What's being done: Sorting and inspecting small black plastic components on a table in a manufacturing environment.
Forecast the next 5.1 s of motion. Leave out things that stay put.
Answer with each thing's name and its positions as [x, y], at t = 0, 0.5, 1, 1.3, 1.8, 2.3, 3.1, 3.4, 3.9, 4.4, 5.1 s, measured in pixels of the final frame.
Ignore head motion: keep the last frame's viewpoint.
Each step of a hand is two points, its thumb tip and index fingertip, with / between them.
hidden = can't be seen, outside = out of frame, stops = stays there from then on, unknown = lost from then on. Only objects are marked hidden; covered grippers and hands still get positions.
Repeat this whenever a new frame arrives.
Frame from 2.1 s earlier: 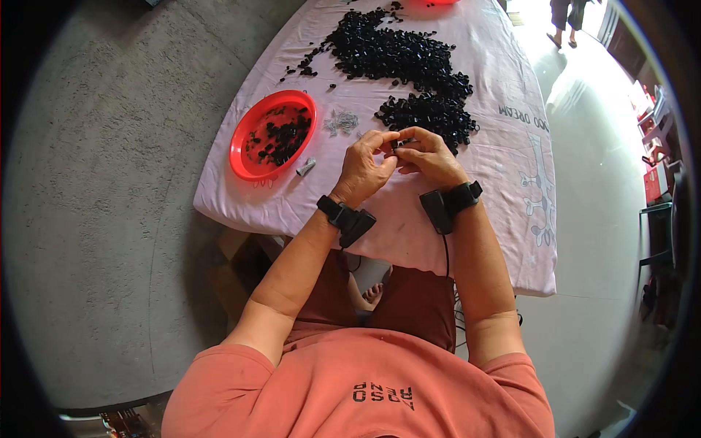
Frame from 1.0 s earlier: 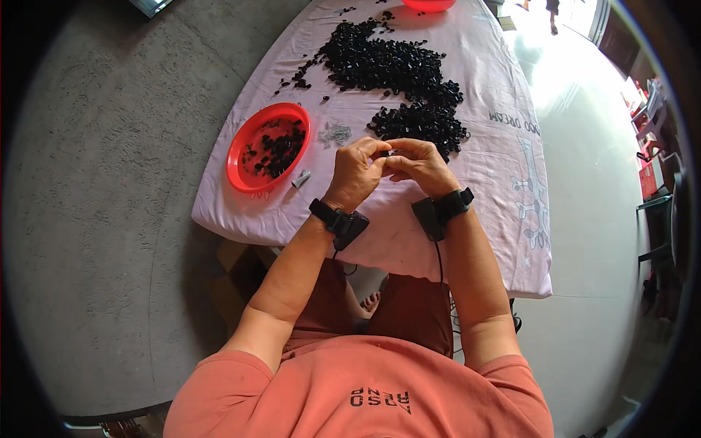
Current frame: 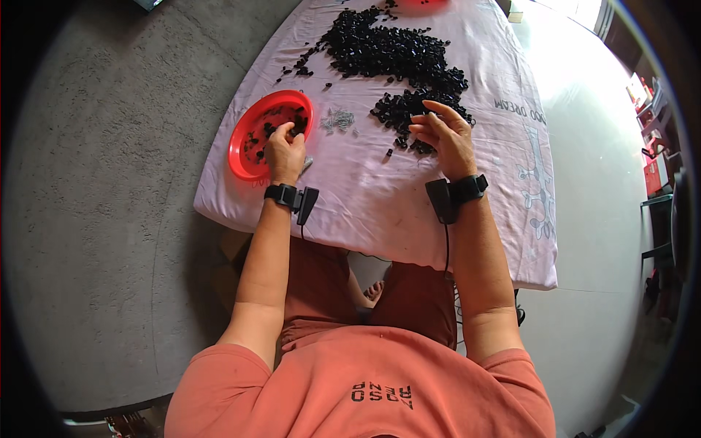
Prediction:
left hand: [300, 134]/[293, 124] [383, 150]/[383, 145] [397, 158]/[400, 152] [422, 166]/[425, 160] [421, 154]/[424, 149] [432, 147]/[441, 134] [425, 153]/[429, 142] [426, 151]/[429, 145] [387, 138]/[391, 142] [387, 151]/[383, 152] [402, 155]/[400, 149]
right hand: [431, 113]/[424, 104] [447, 108]/[437, 99] [489, 118]/[484, 112] [481, 113]/[469, 105] [483, 113]/[475, 108] [480, 110]/[471, 108] [482, 110]/[460, 106] [485, 109]/[462, 106] [447, 105]/[432, 107] [418, 118]/[412, 118] [424, 118]/[416, 115]

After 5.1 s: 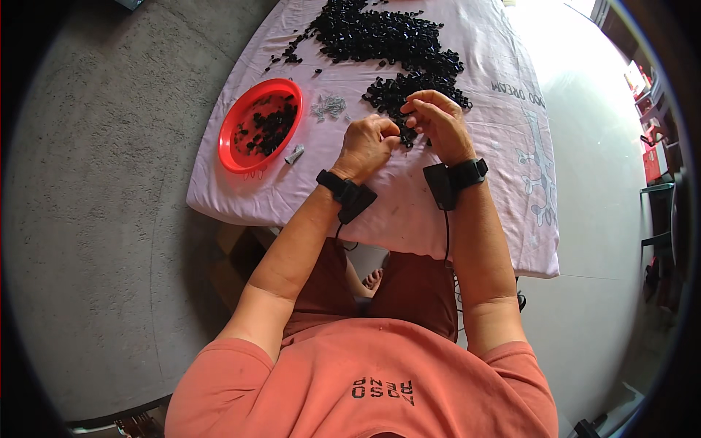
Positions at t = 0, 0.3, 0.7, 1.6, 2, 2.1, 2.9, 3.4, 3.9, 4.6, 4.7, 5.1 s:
left hand: [396, 140]/[393, 134] [395, 138]/[391, 132] [387, 112]/[390, 112] [341, 119]/[341, 115] [346, 123]/[344, 120] [345, 124]/[343, 122] [381, 108]/[381, 106] [380, 112]/[380, 111] [380, 117]/[383, 113] [383, 116]/[389, 114] [382, 114]/[387, 112] [368, 124]/[374, 119]
right hand: [417, 101]/[409, 98] [414, 101]/[406, 99] [394, 117]/[389, 111] [402, 108]/[393, 104] [400, 113]/[393, 107] [401, 112]/[392, 107] [393, 119]/[384, 115] [390, 120]/[383, 120] [391, 117]/[384, 122] [393, 118]/[386, 122] [392, 115]/[385, 120] [400, 111]/[392, 113]

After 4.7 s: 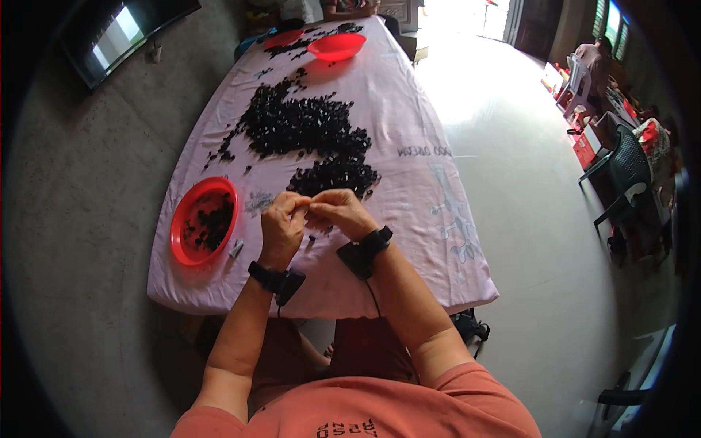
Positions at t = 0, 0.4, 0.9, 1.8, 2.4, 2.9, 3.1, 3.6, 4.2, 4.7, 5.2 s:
small black plastic piece: hidden [310, 202] [311, 203] [306, 216] [306, 216] [304, 217] [305, 216] [305, 216] [304, 217] [306, 218] hidden
small black plastic piece: [312, 239] [312, 239] [307, 231] [298, 217] stops
left hand: [302, 204]/[307, 201] [294, 213]/[298, 208] [311, 236]/[312, 231] [294, 213]/[297, 211] [297, 209]/[299, 208] [295, 208]/[296, 206] [295, 207]/[297, 205] [296, 208]/[298, 206] [295, 209]/[297, 207] [298, 210]/[299, 208] [304, 223]/[305, 206]

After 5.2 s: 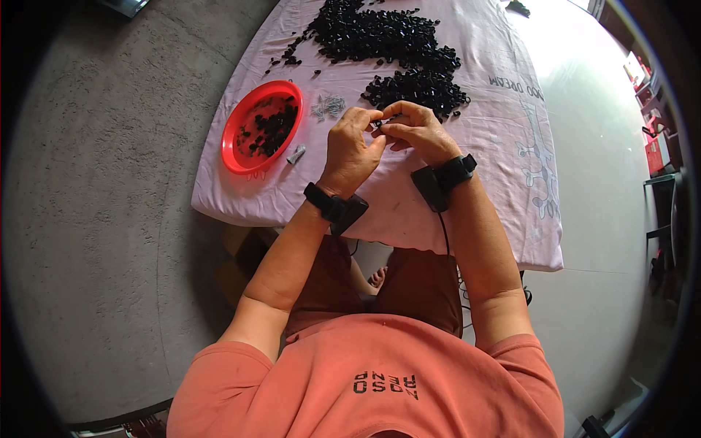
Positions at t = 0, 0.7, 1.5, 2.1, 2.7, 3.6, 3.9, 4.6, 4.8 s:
small black plastic piece: [378, 124] [381, 120] [378, 119] [378, 121] [364, 137] hidden hidden hidden hidden
left hand: [379, 135]/[382, 115] [382, 132]/[382, 113] [376, 128]/[379, 111] [377, 126]/[381, 113] [373, 143]/[367, 135] [325, 117]/[324, 112] [385, 128]/[387, 124] [380, 135]/[379, 132] [383, 136]/[381, 133]
right hand: [385, 126]/[382, 119] [385, 123]/[383, 118] [382, 128]/[372, 110] [384, 124]/[375, 117] [394, 117]/[387, 111] [416, 94]/[408, 91] [419, 92]/[411, 89] [407, 106]/[400, 106] [409, 105]/[403, 104]

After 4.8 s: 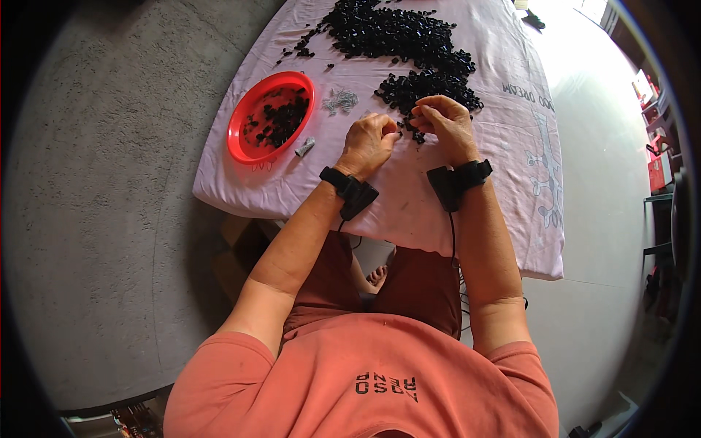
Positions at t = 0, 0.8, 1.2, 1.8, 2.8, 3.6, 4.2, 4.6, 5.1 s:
small black plastic piece: [400, 134] [401, 131] [404, 113] [415, 109] [404, 120] [396, 117] stops
left hand: [393, 134]/[392, 131] [399, 118]/[399, 129] [353, 108]/[352, 109] [387, 109]/[390, 107] [399, 121]/[401, 114] [391, 109]/[394, 108] [389, 108]/[391, 105] [392, 109]/[396, 106] [394, 109]/[397, 108]
right hand: [422, 105]/[416, 104] [405, 125]/[404, 123] [412, 114]/[406, 110] [419, 106]/[413, 104] [409, 116]/[405, 116] [406, 117]/[400, 111] [406, 114]/[402, 110] [404, 117]/[400, 114] [403, 118]/[398, 116]

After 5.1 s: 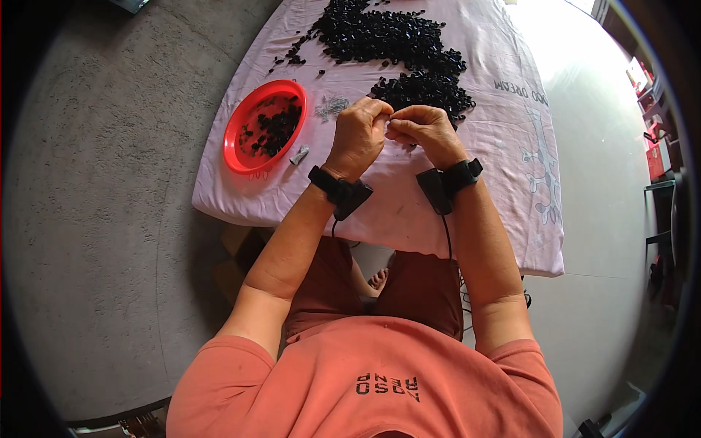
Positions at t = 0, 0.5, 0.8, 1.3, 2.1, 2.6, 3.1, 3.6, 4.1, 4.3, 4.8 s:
small black plastic piece: [390, 118] [392, 118] [393, 118] [404, 106] hidden hidden [395, 115] [392, 120] stops
left hand: [385, 113]/[388, 112] [386, 119]/[393, 115] [383, 111]/[389, 105] [390, 99]/[390, 96] [394, 106]/[396, 106] [392, 108]/[393, 109] [385, 101]/[390, 99] [386, 107]/[390, 106] [383, 114]/[385, 111] stops
right hand: [395, 121]/[390, 119] [395, 122]/[389, 123] [399, 119]/[394, 119] [411, 107]/[406, 104] [401, 114]/[395, 115] [401, 115]/[394, 116] [402, 115]/[397, 116] [398, 118]/[394, 120] [394, 121]/[389, 120] [393, 124]/[389, 120] [390, 128]/[389, 120]

